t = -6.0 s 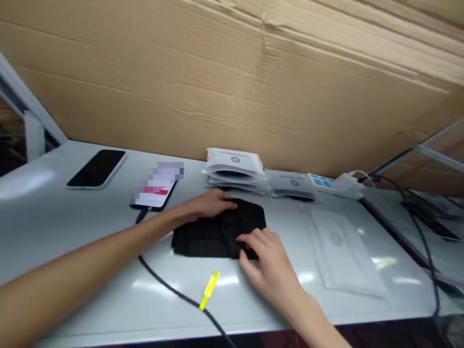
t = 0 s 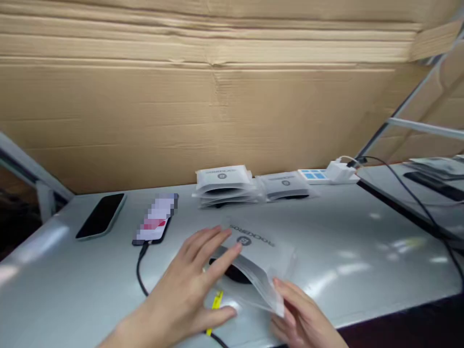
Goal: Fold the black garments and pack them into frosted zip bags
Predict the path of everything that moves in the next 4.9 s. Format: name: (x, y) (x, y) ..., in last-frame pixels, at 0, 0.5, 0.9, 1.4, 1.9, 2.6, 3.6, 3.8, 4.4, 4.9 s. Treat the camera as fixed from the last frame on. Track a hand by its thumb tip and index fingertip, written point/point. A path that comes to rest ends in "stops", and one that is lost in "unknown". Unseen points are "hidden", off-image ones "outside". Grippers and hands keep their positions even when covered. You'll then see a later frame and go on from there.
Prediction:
black garment: (243, 267) (234, 174) (227, 178) (222, 180) stops
frosted zip bag: (252, 265) (238, 166) (226, 172) (223, 173) stops
black garment: (286, 190) (286, 190) (286, 190) (280, 190) (283, 244) (277, 255) (219, 253) stops
frosted zip bag: (284, 185) (284, 185) (284, 185) (280, 185) (288, 242) (280, 251) (327, 245) (320, 245) (327, 242) (327, 242)
left hand: (230, 290)/(239, 247) (228, 162)/(232, 160) (235, 182)/(237, 179) (251, 234)/(254, 236) (262, 240)/(259, 231) (255, 234)/(260, 233) (216, 244)/(210, 235) (208, 239)/(198, 234) (218, 260)/(218, 242) (217, 261)/(217, 243)
right hand: (273, 277)/(284, 313) (301, 275)/(294, 299) (308, 233)/(297, 235) (290, 194)/(288, 199) (297, 211)/(297, 218) (290, 230)/(295, 246) (334, 230)/(332, 224) (293, 246)/(289, 230) (228, 248)/(224, 244) (227, 244)/(227, 246)

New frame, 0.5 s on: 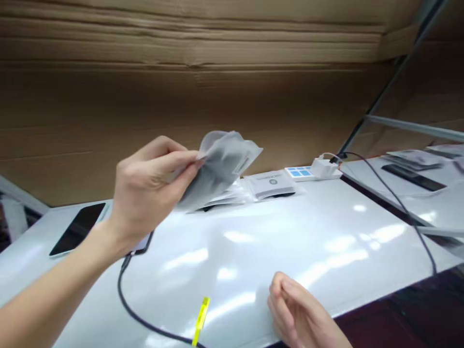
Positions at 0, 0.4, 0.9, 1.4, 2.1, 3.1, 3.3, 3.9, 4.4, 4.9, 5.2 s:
frosted zip bag: (216, 170) (211, 175) (208, 177) stops
black garment: (273, 189) (273, 189) (267, 190) (270, 244) (264, 255) (206, 259) (208, 257) (209, 262) (209, 260) (208, 260) (211, 258)
frosted zip bag: (272, 184) (272, 184) (267, 184) (275, 241) (267, 251) (311, 241) (303, 242) (310, 238) stops
left hand: (199, 168)/(205, 165) (219, 185)/(221, 181) (232, 239)/(236, 240) (247, 243)/(245, 233) (239, 237)/(245, 235) (199, 251)/(196, 241) (192, 246)/(183, 241) (202, 267)/(203, 248) stops
right hand: (281, 276)/(276, 300) (289, 232)/(281, 235) (275, 193)/(273, 198) (281, 210)/(282, 216) (274, 230)/(280, 245) (315, 226)/(314, 221) (277, 246)/(274, 229) (214, 253)/(210, 249) (214, 249)/(213, 251) (212, 248)/(210, 232) (226, 240)/(226, 220)

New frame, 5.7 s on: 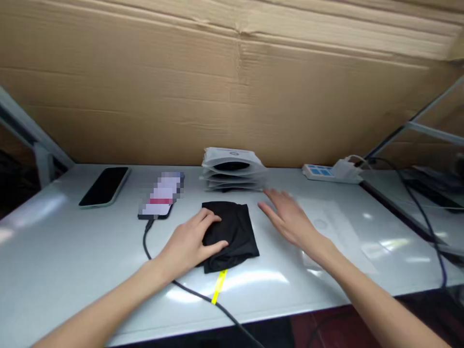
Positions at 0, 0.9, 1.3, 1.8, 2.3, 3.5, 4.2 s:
black garment: (230, 235) (258, 235) (256, 240) (249, 236) (254, 235) (250, 236) (241, 252)
left hand: (224, 240)/(222, 223) (223, 260)/(226, 246) (218, 252)/(215, 241) (190, 212)/(186, 211) (217, 234)/(220, 222) (208, 273)/(212, 288) (204, 238)/(204, 233)
right hand: (255, 215)/(252, 199) (305, 235)/(308, 234) (293, 247)/(290, 234) (292, 239)/(284, 230) (307, 239)/(301, 225) (285, 268)/(277, 231) (305, 269)/(300, 265)

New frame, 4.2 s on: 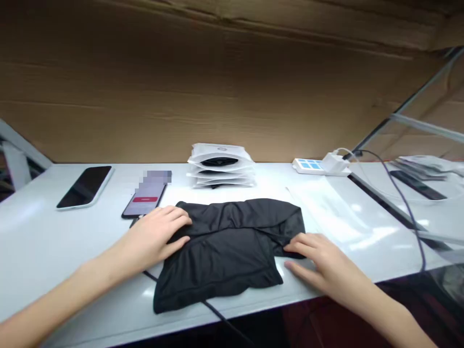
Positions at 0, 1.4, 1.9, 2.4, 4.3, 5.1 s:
black garment: (227, 246) (225, 242) (223, 243) (223, 243) (226, 229) (230, 226)
left hand: (189, 235)/(190, 229) (185, 193)/(179, 193) (183, 192)/(180, 192) (165, 244)/(172, 240) (171, 232)/(175, 232) (254, 256)/(264, 230)
right hand: (290, 260)/(286, 256) (278, 192)/(274, 194) (263, 192)/(262, 191) (286, 235)/(283, 229) (267, 243)/(264, 246) (294, 224)/(296, 211)

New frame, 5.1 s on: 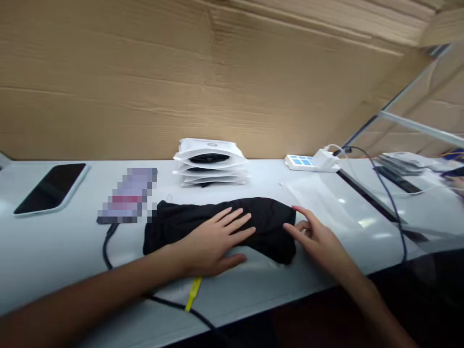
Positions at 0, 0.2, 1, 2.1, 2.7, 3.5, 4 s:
black garment: (221, 227) (222, 228) (222, 225) (221, 224) (222, 222) (222, 224) (231, 225)
left hand: (246, 259)/(257, 230) (244, 260)/(257, 236) (255, 240)/(256, 248) (270, 219)/(269, 221) (277, 241)/(279, 229) (244, 230)/(249, 211) (203, 234)/(208, 224)
right hand: (287, 223)/(288, 209) (285, 221)/(286, 203) (284, 248)/(279, 243) (287, 233)/(283, 230) (300, 218)/(299, 213) (280, 217)/(292, 202) (287, 207)/(294, 193)

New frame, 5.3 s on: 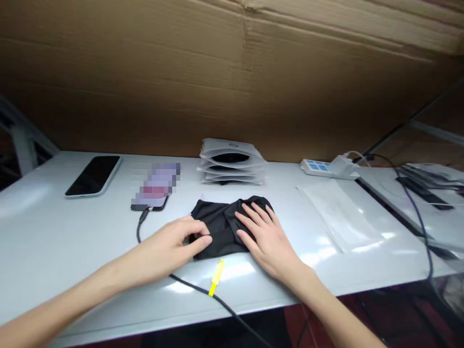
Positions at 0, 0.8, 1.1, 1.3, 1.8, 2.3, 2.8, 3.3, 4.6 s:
black garment: (232, 227) (232, 227) (235, 224) (235, 225) (234, 226) (234, 225) (246, 223) (229, 225) (229, 228)
left hand: (211, 237)/(205, 250) (207, 197)/(202, 202) (216, 227)/(222, 207) (213, 244)/(220, 220) (213, 244)/(220, 219) (212, 244)/(220, 219) (212, 225)/(212, 221) (207, 217)/(196, 217) (227, 220)/(223, 217)
right hand: (239, 232)/(233, 214) (237, 236)/(234, 215) (267, 214)/(266, 199) (271, 214)/(275, 202) (234, 232)/(224, 216) (265, 213)/(261, 201) (276, 218)/(284, 222) (252, 222)/(252, 209) (245, 220)/(244, 220)

